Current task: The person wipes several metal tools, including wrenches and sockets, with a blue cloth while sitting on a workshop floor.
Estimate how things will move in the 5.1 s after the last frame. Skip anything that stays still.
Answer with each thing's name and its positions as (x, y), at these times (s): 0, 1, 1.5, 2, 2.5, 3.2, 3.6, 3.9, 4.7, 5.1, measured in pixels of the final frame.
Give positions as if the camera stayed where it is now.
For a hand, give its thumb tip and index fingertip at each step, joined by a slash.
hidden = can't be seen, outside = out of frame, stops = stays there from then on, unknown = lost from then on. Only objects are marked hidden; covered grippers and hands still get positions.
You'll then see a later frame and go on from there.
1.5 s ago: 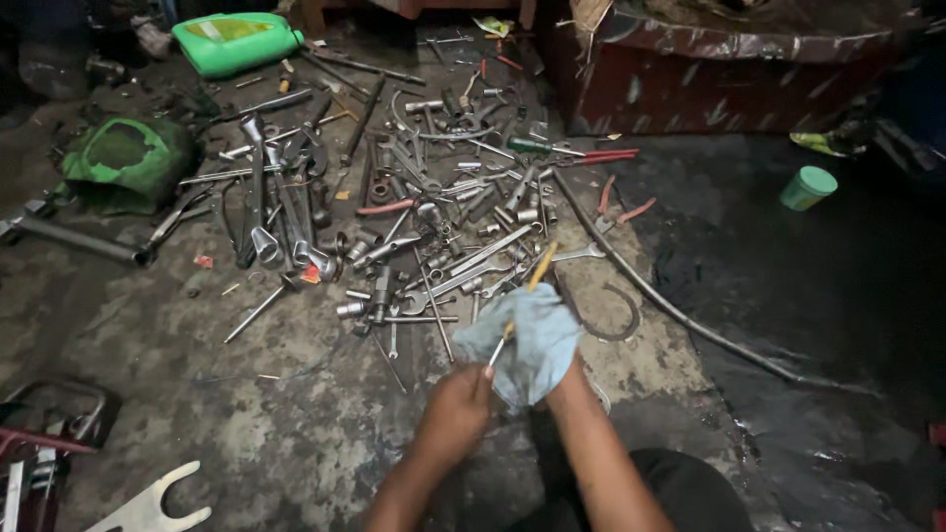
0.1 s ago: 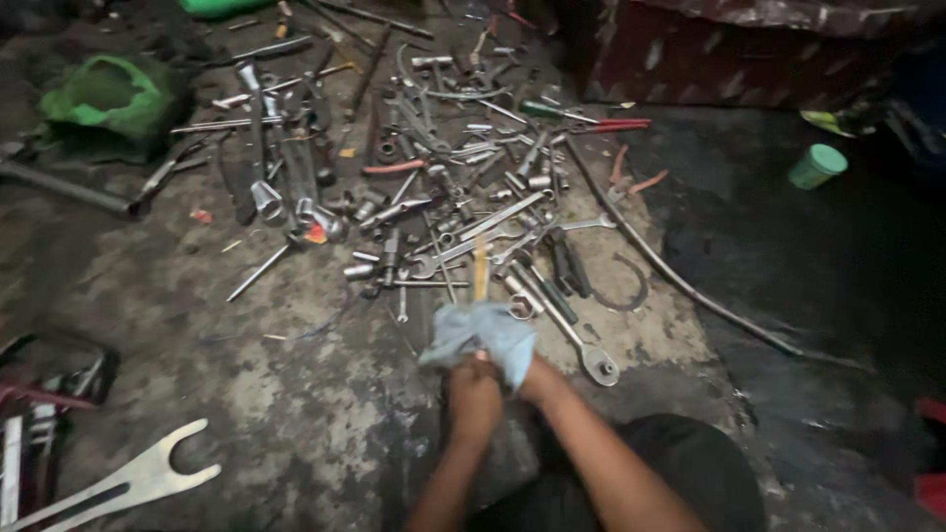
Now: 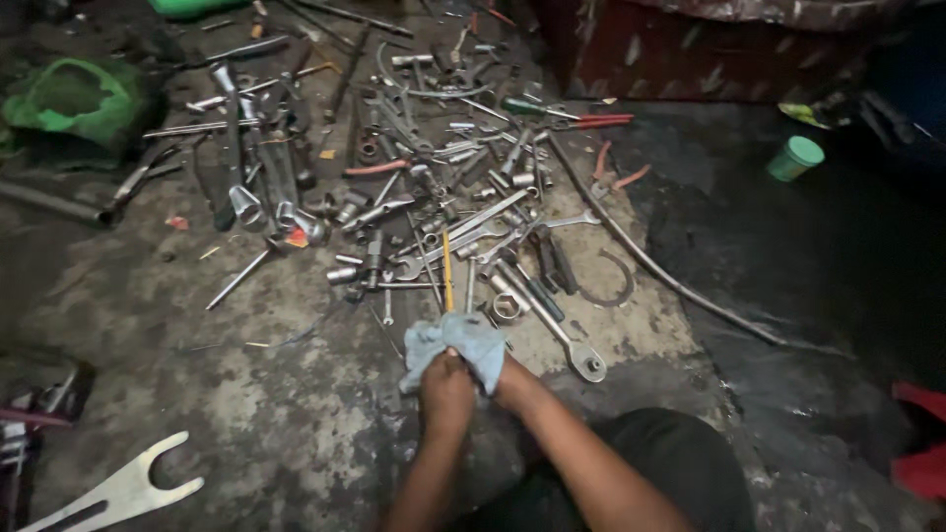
light blue cloth: (461, 346) (472, 323) (472, 301) (468, 333) (457, 356) (482, 367) (512, 321) (493, 326) (499, 343) (518, 333)
yellow-handled screwdriver: (448, 296) (470, 303) (478, 287) (480, 307) (466, 309) (418, 343) (415, 346) (465, 392) (481, 370) (480, 389)
left hand: (461, 346)/(476, 351) (473, 349)/(479, 356) (464, 340)/(473, 367) (458, 338)/(470, 360) (418, 303)/(436, 311) (346, 318)/(377, 320) (347, 321)/(378, 318) (447, 316)/(456, 341) (483, 347)/(474, 356) (511, 355)/(504, 360)
right hand: (454, 337)/(440, 331) (455, 315)/(451, 323) (457, 293)/(452, 303) (458, 341)/(450, 339) (450, 361)/(444, 346) (501, 337)/(499, 335) (531, 287)/(519, 286) (502, 308)/(489, 311) (497, 310)/(491, 313) (523, 291)/(525, 318)

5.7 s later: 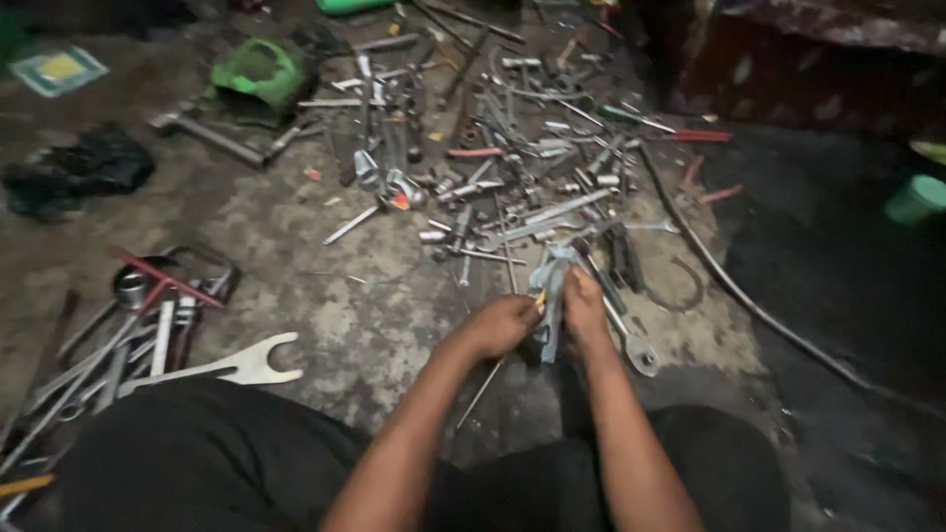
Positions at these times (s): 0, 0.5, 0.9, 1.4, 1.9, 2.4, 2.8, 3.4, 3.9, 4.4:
light blue cloth: (551, 296) (534, 312) (552, 274) (573, 283) (518, 299) (511, 302) (549, 294) (520, 306) (492, 332) (544, 253)
yellow-handled screwdriver: (514, 332) (411, 258) (288, 288) (118, 330) stops
left hand: (542, 308)/(536, 316) (381, 273)/(374, 270) (218, 283)/(216, 284) (450, 268)/(447, 259) (500, 301)/(488, 281) (496, 288)/(484, 274) (554, 257)/(544, 238) (529, 231)/(543, 234) (491, 234)/(471, 224) (523, 285)/(528, 267)
right hand: (566, 265)/(555, 280) (555, 269)/(548, 286) (599, 255)/(584, 260) (606, 263)/(571, 236) (550, 269)/(513, 266) (547, 270)/(513, 268) (598, 258)/(590, 253) (543, 274)/(530, 271) (500, 294)/(484, 288) (530, 289)/(528, 276)

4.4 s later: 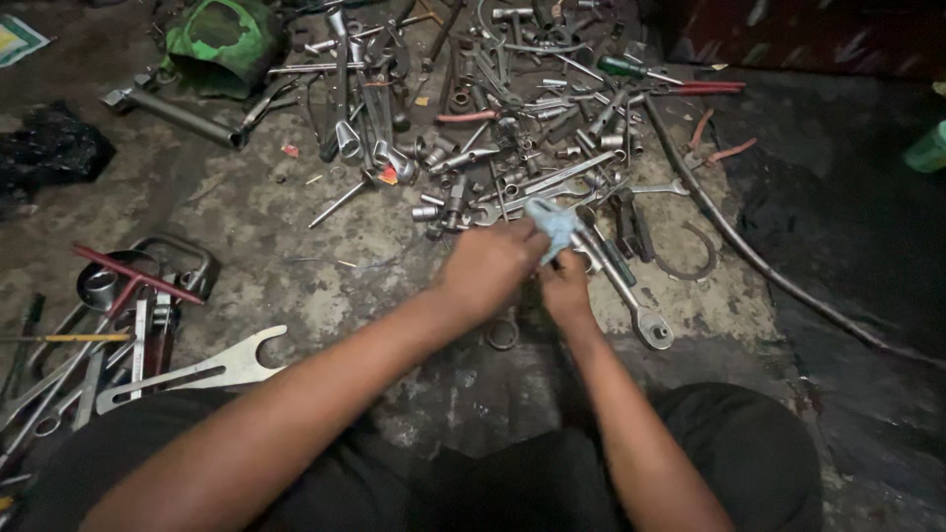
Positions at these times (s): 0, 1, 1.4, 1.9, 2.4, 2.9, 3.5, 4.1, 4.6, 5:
light blue cloth: (551, 226) (595, 249) (651, 255) (638, 282) (622, 289) (550, 282) (534, 270) (524, 271) (532, 259) (519, 257)
large steel socket: (587, 262) (587, 262) (587, 262) (586, 265) (582, 249) (486, 266) (502, 259) hidden hidden hidden
left hand: (532, 266)/(538, 245) (566, 330)/(606, 305) (552, 271)/(579, 225) (588, 279)/(588, 247) (587, 266)/(576, 221) (505, 286)/(500, 254) (524, 270)/(497, 202) (529, 266)/(522, 207) (520, 268)/(524, 211) (518, 262)/(515, 196)
right hand: (534, 265)/(531, 251) (595, 228)/(582, 222) (648, 228)/(643, 224) (644, 247)/(643, 244) (620, 254)/(621, 245) (532, 272)/(537, 253) (519, 275)/(520, 252) (532, 264)/(515, 257) (536, 251)/(528, 236) (514, 271)/(513, 252)

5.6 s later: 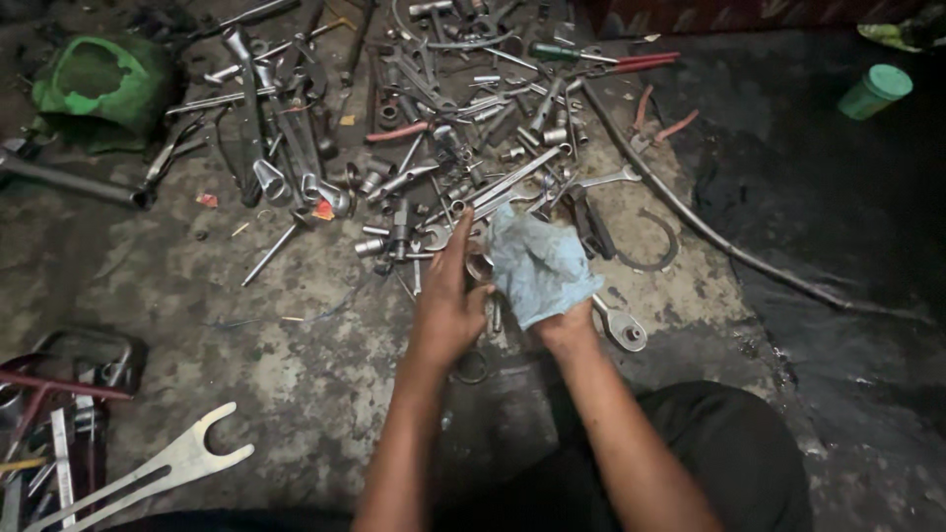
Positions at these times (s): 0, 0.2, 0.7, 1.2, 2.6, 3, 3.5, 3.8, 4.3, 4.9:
light blue cloth: (537, 266) (524, 274) (510, 291) (517, 292) (486, 312) (491, 321) (489, 308) (484, 314) (492, 311) (489, 319)
large steel socket: (479, 266) (476, 267) (490, 300) (465, 263) (467, 290) (476, 286) (480, 291) (473, 290) hidden hidden
left hand: (483, 292)/(466, 210) (485, 293)/(468, 212) (484, 309)/(502, 243) (483, 284)/(469, 239) (458, 265)/(470, 276) (463, 264)/(482, 270) (474, 265)/(486, 261) (464, 259)/(477, 251) stops
right hand: (564, 241)/(529, 226) (538, 255)/(513, 239) (490, 291)/(488, 277) (531, 255)/(498, 249) (474, 308)/(469, 302) (480, 305)/(470, 299) (488, 288)/(477, 274) (473, 306)/(459, 305) stops

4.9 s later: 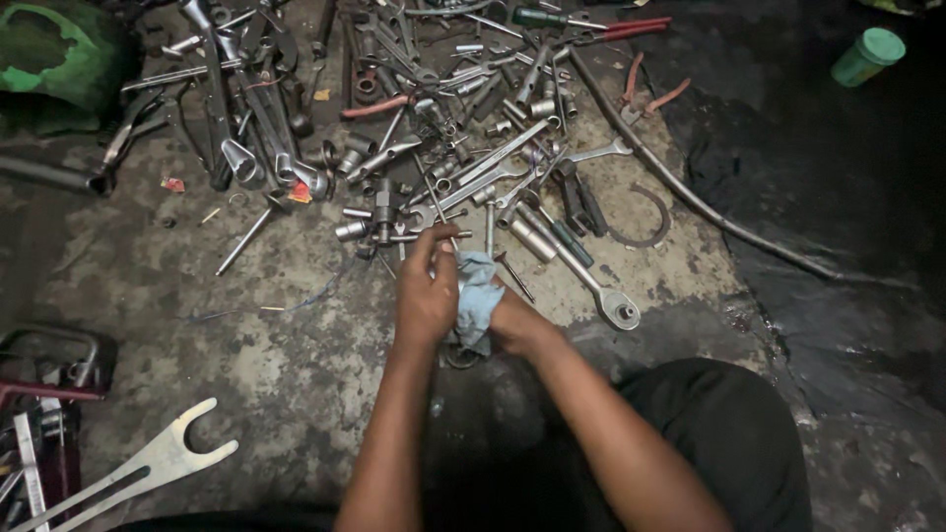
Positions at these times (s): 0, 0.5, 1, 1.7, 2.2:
light blue cloth: (476, 300) (474, 302) (473, 297) (476, 298) (483, 277)
left hand: (448, 244)/(457, 227) (442, 249)/(448, 230) (442, 251)/(439, 221) (437, 246)/(442, 218) (402, 231)/(430, 240)
right hand: (453, 289)/(442, 283) (453, 290)/(446, 282) (448, 290)/(461, 233) (451, 283)/(453, 256) (472, 266)/(486, 231)

